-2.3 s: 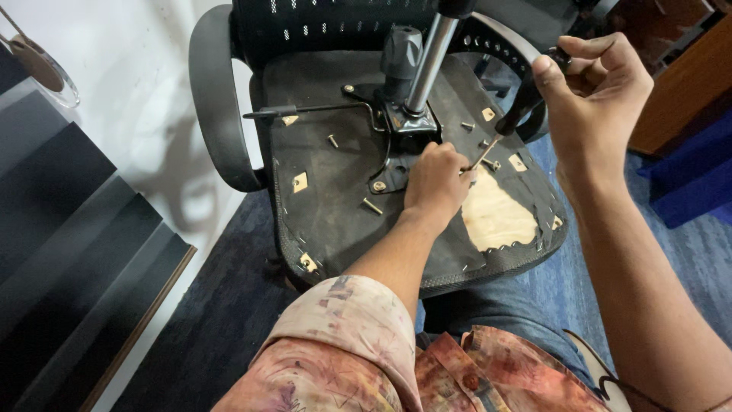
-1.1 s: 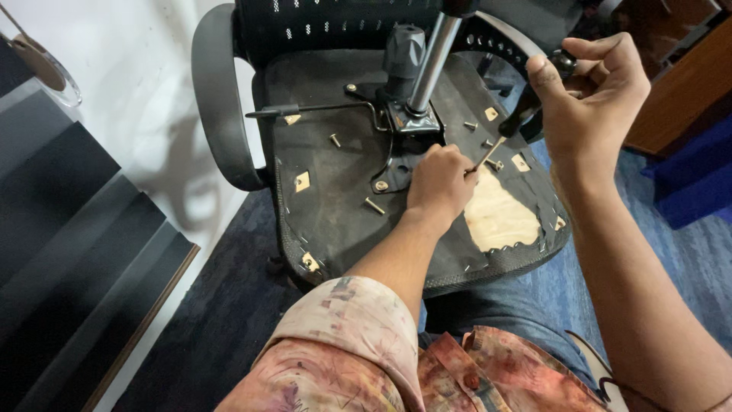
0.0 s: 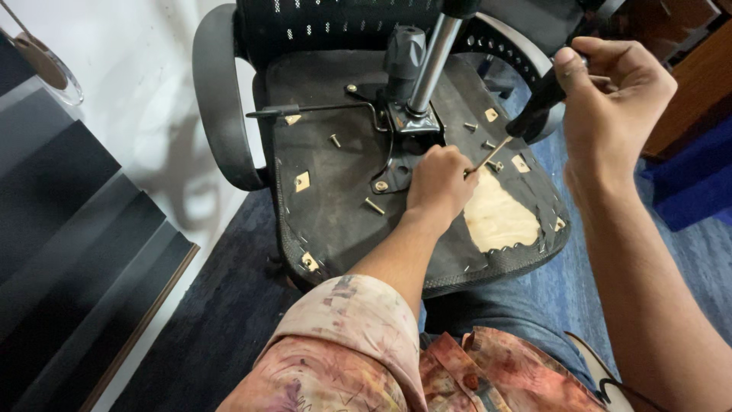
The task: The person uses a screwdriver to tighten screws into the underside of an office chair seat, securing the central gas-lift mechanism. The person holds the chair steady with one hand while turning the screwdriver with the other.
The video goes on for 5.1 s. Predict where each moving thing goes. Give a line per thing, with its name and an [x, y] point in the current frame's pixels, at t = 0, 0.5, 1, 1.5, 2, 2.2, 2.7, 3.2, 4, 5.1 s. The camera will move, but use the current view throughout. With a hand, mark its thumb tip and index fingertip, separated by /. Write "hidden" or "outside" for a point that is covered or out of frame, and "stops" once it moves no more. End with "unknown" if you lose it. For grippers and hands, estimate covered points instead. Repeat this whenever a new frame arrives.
right hand: [563, 48]/[573, 47] [567, 43]/[566, 41] [562, 40]/[569, 50] [566, 47]/[575, 53] [543, 49]/[572, 58] [545, 56]/[575, 60] [543, 65]/[569, 63] [553, 66]/[573, 49] [568, 54]/[566, 46] [572, 64]/[571, 56]

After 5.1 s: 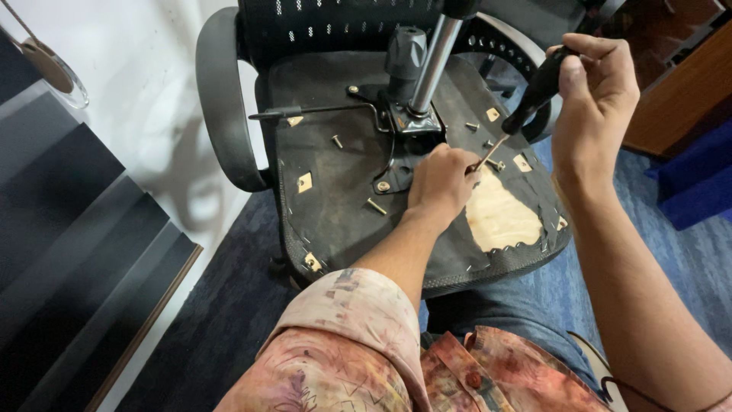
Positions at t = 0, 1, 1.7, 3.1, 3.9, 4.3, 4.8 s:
right hand: [571, 64]/[570, 56] [561, 53]/[565, 49] [554, 49]/[568, 62] [555, 61]/[572, 49] [556, 58]/[581, 53] [559, 48]/[582, 57] [554, 49]/[577, 49]

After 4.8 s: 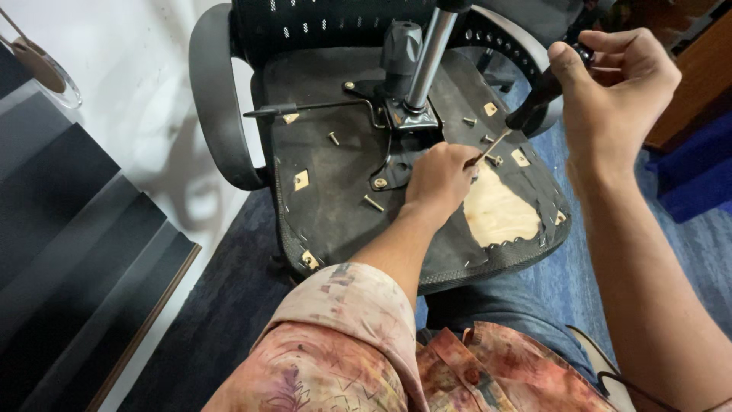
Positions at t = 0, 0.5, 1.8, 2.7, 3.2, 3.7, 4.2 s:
right hand: [556, 41]/[579, 41] [562, 52]/[575, 45] [559, 43]/[562, 37] [560, 51]/[569, 45] [569, 49]/[582, 40] [574, 48]/[586, 42] [580, 46]/[592, 35]

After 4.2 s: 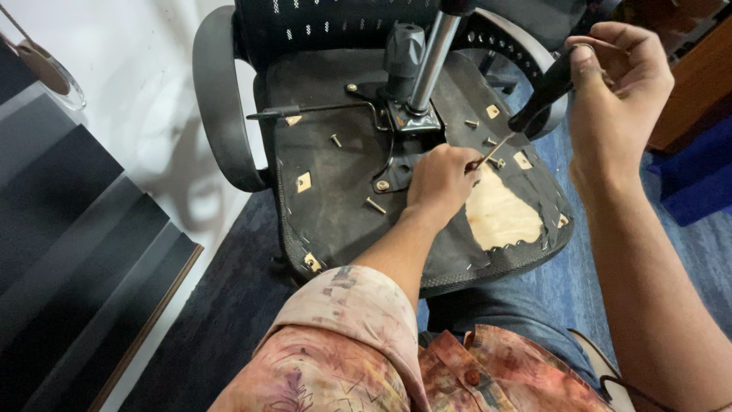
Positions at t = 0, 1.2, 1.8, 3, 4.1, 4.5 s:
right hand: [580, 49]/[593, 37] [570, 41]/[581, 48] [577, 53]/[585, 38] [561, 50]/[586, 60] [576, 52]/[583, 58] [570, 57]/[579, 58]

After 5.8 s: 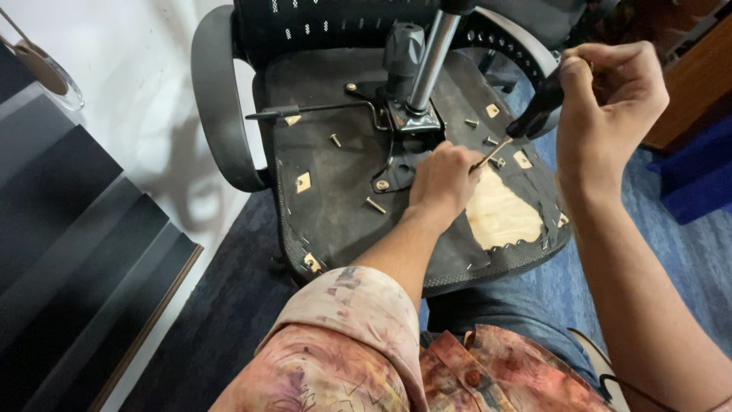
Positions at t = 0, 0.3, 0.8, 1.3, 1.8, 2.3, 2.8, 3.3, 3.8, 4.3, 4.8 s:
right hand: [573, 51]/[585, 56] [580, 57]/[577, 57] [575, 51]/[590, 57] [575, 53]/[586, 47] [554, 53]/[580, 55] [545, 56]/[575, 53] [562, 50]/[587, 60] [553, 56]/[572, 55] [558, 46]/[571, 42] [553, 41]/[570, 45] [564, 56]/[570, 52]

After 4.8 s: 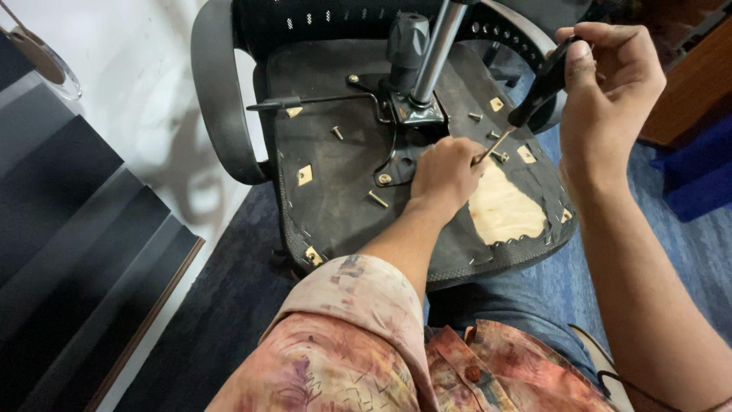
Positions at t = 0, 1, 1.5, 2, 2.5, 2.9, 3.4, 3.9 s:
right hand: [575, 43]/[581, 39] [588, 41]/[592, 36] [583, 38]/[596, 38] [574, 45]/[588, 36] [586, 40]/[590, 32] [592, 26]/[595, 25] [583, 31]/[594, 25] [598, 39]/[595, 32]

